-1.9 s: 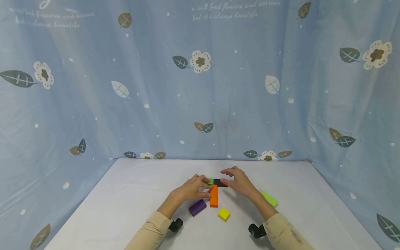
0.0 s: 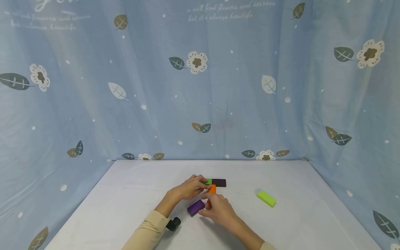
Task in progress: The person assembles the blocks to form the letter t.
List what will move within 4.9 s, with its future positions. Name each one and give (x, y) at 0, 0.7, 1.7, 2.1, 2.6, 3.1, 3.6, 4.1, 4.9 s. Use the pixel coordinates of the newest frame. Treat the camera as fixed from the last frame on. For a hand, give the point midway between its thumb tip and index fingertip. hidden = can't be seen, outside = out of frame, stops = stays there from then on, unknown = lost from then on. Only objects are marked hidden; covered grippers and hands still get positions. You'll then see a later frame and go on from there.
purple rectangular block: (196, 208) (196, 208) (196, 210) (196, 210) (197, 210) (197, 208) (202, 206) (208, 201) (219, 192)
right hand: (198, 208) (198, 209) (200, 211) (200, 212) (199, 212) (200, 211) (205, 207) (210, 203) (221, 196)

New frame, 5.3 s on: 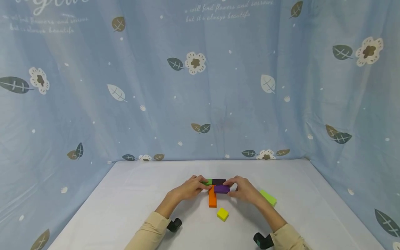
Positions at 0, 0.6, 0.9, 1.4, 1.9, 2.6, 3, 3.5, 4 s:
purple rectangular block: (222, 189) (223, 184) (222, 181) (220, 179) (219, 175) (216, 174) (215, 173) stops
right hand: (225, 192) (226, 187) (225, 185) (222, 182) (221, 178) (218, 176) stops

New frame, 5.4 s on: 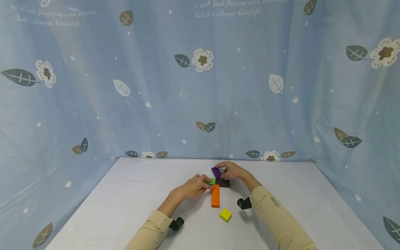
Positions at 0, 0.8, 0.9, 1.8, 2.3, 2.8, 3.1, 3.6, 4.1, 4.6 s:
left hand: (209, 190) (209, 190) (209, 190) (209, 190) (209, 190) (211, 192) (212, 195) (213, 197) stops

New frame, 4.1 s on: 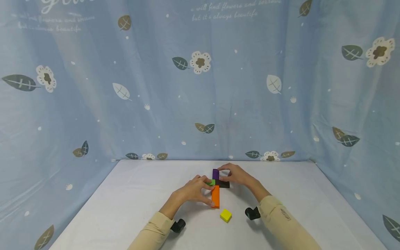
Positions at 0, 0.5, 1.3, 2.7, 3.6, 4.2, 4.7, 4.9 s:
right hand: (218, 176) (220, 177) (224, 194) (226, 220) (226, 221) (225, 219) (222, 221) (221, 221)

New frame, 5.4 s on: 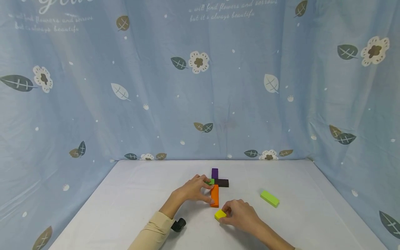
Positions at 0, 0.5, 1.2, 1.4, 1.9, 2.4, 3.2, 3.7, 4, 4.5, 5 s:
right hand: (220, 221) (220, 220) (218, 218) (218, 217) (217, 217) (217, 217) (217, 217) (220, 216) (223, 213) (233, 208) (242, 203)

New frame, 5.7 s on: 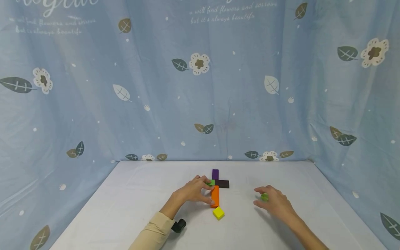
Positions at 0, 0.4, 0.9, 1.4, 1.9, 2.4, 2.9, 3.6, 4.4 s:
lime green rectangular block: (266, 198) (266, 198) (266, 198) (269, 197) (269, 197) (268, 197) (266, 197) (259, 200) (251, 207)
right hand: (254, 199) (260, 199) (266, 197) (268, 199) (268, 200) (269, 200) (265, 201) (258, 204) (249, 210)

